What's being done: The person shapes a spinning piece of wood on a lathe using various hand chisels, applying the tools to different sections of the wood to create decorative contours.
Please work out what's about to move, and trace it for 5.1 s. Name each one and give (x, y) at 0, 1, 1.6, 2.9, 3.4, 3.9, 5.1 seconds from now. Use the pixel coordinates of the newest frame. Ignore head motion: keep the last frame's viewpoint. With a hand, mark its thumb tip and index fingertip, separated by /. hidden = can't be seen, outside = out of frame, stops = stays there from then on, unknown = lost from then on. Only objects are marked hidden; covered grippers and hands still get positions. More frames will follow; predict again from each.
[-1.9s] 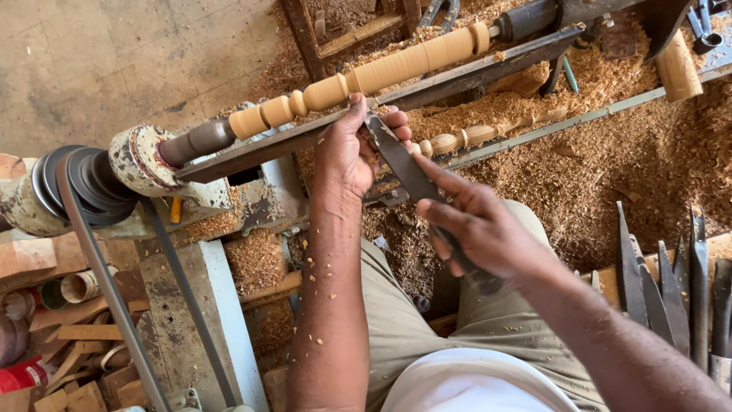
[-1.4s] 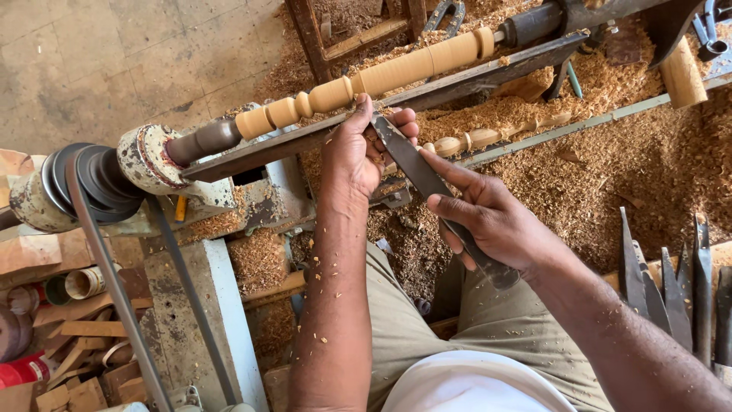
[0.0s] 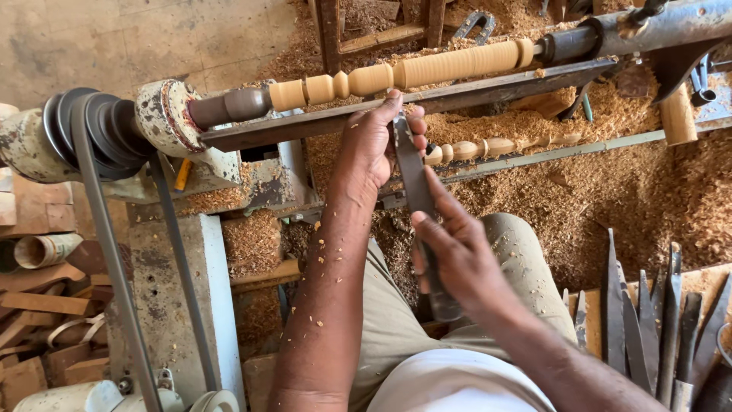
wide flat steel chisel: (421, 206) (419, 212) (462, 178) (467, 180) (604, 284) (637, 296) hidden
right hand: (420, 219)/(428, 171) (409, 219)/(422, 171) (470, 187)/(456, 143) (471, 191)/(462, 142) (602, 313)/(607, 310) (648, 323)/(639, 340) (670, 234)/(697, 213)

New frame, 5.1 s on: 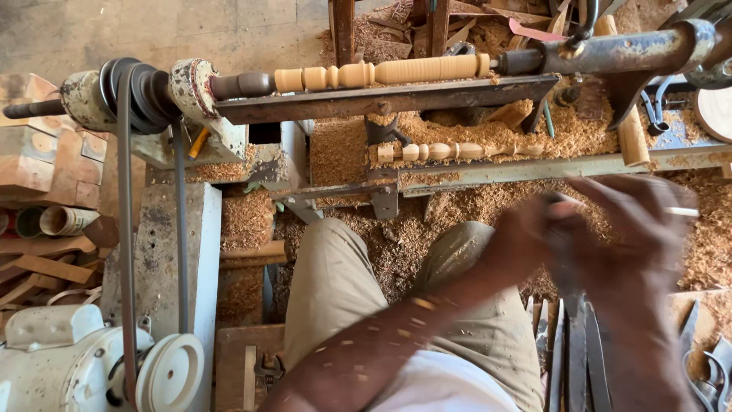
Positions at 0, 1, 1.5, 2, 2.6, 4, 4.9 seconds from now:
pointed tapered steel chisel: (566, 257) (409, 138) (412, 134) (415, 135) (449, 147) (616, 329) (617, 315)
left hand: (576, 225)/(572, 195) (383, 90)/(403, 100) (382, 91)/(401, 101) (379, 91)/(400, 101) (415, 102)/(438, 113) (415, 141)/(403, 140) (482, 248)/(468, 237)
right hand: (574, 222)/(586, 199) (410, 147)/(413, 122) (414, 145)/(415, 122) (416, 142)/(417, 119) (455, 178)/(457, 143) (616, 337)/(623, 341) (607, 320)/(615, 321)

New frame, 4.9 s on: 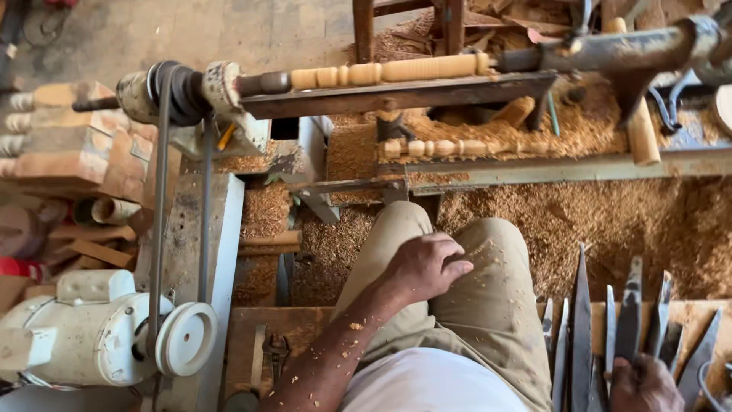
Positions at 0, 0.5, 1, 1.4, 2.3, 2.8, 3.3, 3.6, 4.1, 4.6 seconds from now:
long narrow flat steel chisel: (627, 338) (408, 238) (398, 221) (352, 216) (381, 212) (356, 220) (361, 223) (393, 218) (363, 222) (361, 223)
left hand: (469, 268)/(458, 258) (377, 125)/(393, 141) (370, 99)/(388, 109) (378, 94)/(387, 100) (369, 97)/(377, 97) (376, 95)/(383, 103) (378, 97)/(384, 103) stops
right hand: (616, 356)/(626, 358) (406, 244)/(417, 203) (370, 199)/(385, 168) (329, 201)/(359, 175) (357, 200)/(376, 169) (332, 199)/(360, 172) (335, 198)/(363, 172) (368, 195)/(385, 165) (337, 201)/(365, 173) (333, 198)/(364, 173)

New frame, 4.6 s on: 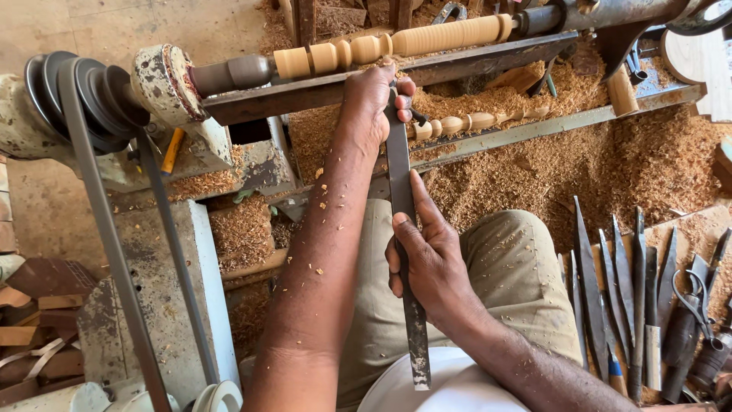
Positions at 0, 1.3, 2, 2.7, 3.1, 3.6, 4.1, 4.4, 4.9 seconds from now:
long narrow flat steel chisel: (405, 231) (446, 213) (403, 223) (430, 218) (406, 227) (403, 225) (430, 221) (392, 231) (392, 234)
left hand: (390, 63)/(397, 67) (361, 60)/(375, 70) (373, 67)/(380, 70) (368, 64)/(377, 70) (376, 64)/(380, 68) (384, 64)/(392, 72) (380, 60)/(387, 61) (388, 63)/(395, 67) (392, 66)/(398, 72)
right hand: (397, 218)/(413, 173) (448, 206)/(441, 161) (403, 221)/(413, 174) (437, 215)/(435, 169) (405, 222)/(413, 176) (399, 225)/(413, 178) (429, 213)/(432, 166) (388, 222)/(406, 173) (382, 226)/(401, 180)

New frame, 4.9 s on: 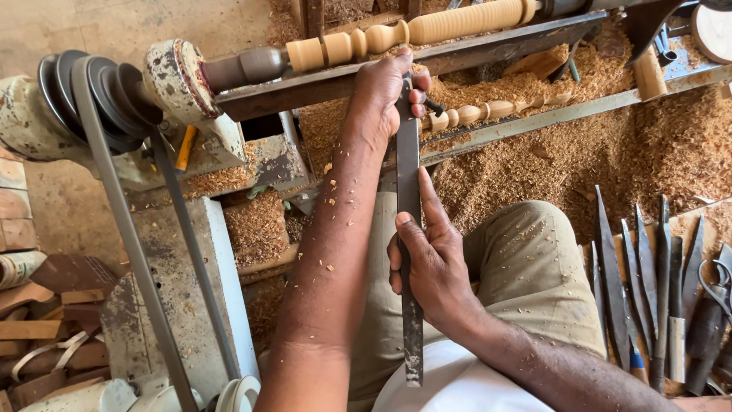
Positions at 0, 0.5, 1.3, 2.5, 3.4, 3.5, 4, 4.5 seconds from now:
long narrow flat steel chisel: (409, 227) (410, 228) (420, 228) (453, 204) (478, 184) (486, 181) (516, 145) (503, 133)
left hand: (409, 50)/(415, 56) (409, 51)/(415, 59) (409, 52)/(419, 59) (397, 49)/(416, 63) (395, 55)/(409, 68) (394, 57)/(406, 69) (388, 57)/(405, 69) (375, 59)/(393, 71)
right hand: (402, 220)/(420, 172) (401, 219)/(421, 171) (409, 216)/(427, 168) (459, 205)/(458, 158) (489, 193)/(472, 148) (495, 189)/(475, 146) (528, 151)/(490, 121) (515, 147)/(474, 120)

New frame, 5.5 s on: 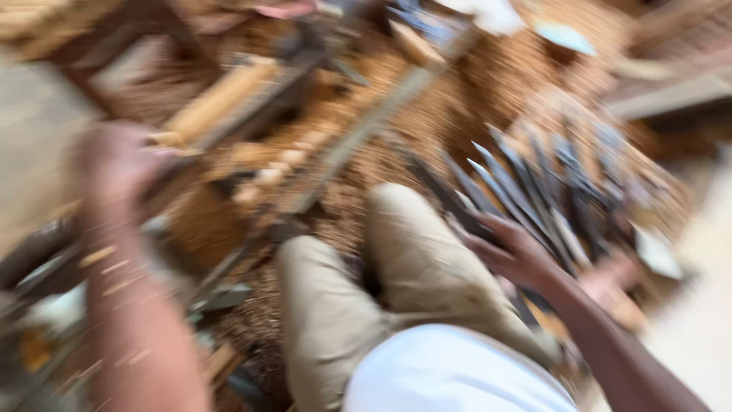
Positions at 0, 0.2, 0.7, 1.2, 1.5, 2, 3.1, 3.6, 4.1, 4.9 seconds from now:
long narrow flat steel chisel: (457, 212) (461, 232) (504, 220) (491, 236) (492, 234) (499, 237) (351, 215) (479, 195) (497, 225) (485, 234)
left hand: (184, 160)/(168, 151) (208, 158)/(193, 150) (221, 146)/(201, 139) (224, 142)/(201, 140) (224, 139)/(200, 138) (303, 190)/(286, 198) (224, 118)/(245, 112) (296, 216)/(308, 217) (320, 267)/(327, 265) (316, 274)/(321, 270)
right hand: (469, 244)/(466, 233) (472, 251)/(470, 247) (511, 235)/(514, 238) (506, 247)/(511, 248) (506, 244)/(512, 242) (513, 246)/(518, 243) (352, 229)/(331, 187) (492, 222)/(495, 225) (512, 249)/(506, 229) (464, 183)/(468, 179)

